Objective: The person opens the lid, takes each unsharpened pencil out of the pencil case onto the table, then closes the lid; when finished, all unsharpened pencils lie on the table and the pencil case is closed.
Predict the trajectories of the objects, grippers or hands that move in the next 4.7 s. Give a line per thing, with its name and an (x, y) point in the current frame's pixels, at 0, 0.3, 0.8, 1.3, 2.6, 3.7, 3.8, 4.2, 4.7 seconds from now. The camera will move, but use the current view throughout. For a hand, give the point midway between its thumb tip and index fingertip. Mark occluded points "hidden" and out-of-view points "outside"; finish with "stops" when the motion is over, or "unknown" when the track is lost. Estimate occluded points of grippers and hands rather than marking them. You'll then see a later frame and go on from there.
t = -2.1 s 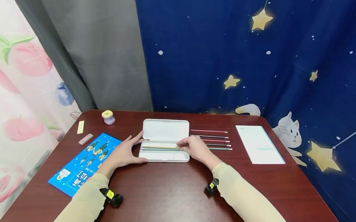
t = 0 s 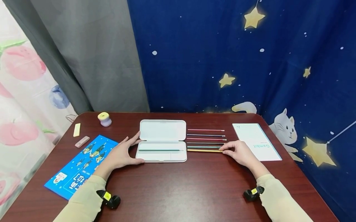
teal green pencil: (160, 150) (160, 150) (160, 150) (160, 150) (160, 150) (160, 149) (160, 147) (169, 138) (193, 143)
right hand: (219, 152) (218, 153) (218, 152) (218, 146) (173, 148) (170, 149) (170, 147) (181, 141) (203, 145)

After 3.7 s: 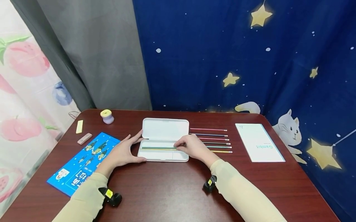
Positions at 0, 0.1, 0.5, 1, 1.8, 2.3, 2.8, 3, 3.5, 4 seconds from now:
teal green pencil: (162, 147) (162, 146) (171, 136) (195, 142) (211, 155) stops
right hand: (172, 148) (172, 146) (183, 140) (205, 145) (221, 156) (220, 159) (220, 158) (220, 156) (211, 142) (190, 141)

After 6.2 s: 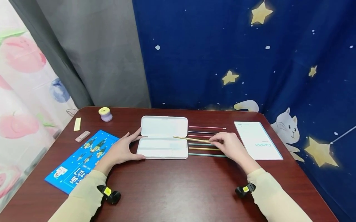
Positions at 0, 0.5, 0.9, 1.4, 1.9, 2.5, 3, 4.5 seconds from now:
pale yellow pencil: (194, 140) (208, 148) (210, 152) stops
right hand: (207, 143) (220, 151) (223, 153) (223, 154) (223, 154) (221, 146) (203, 140) (187, 136)

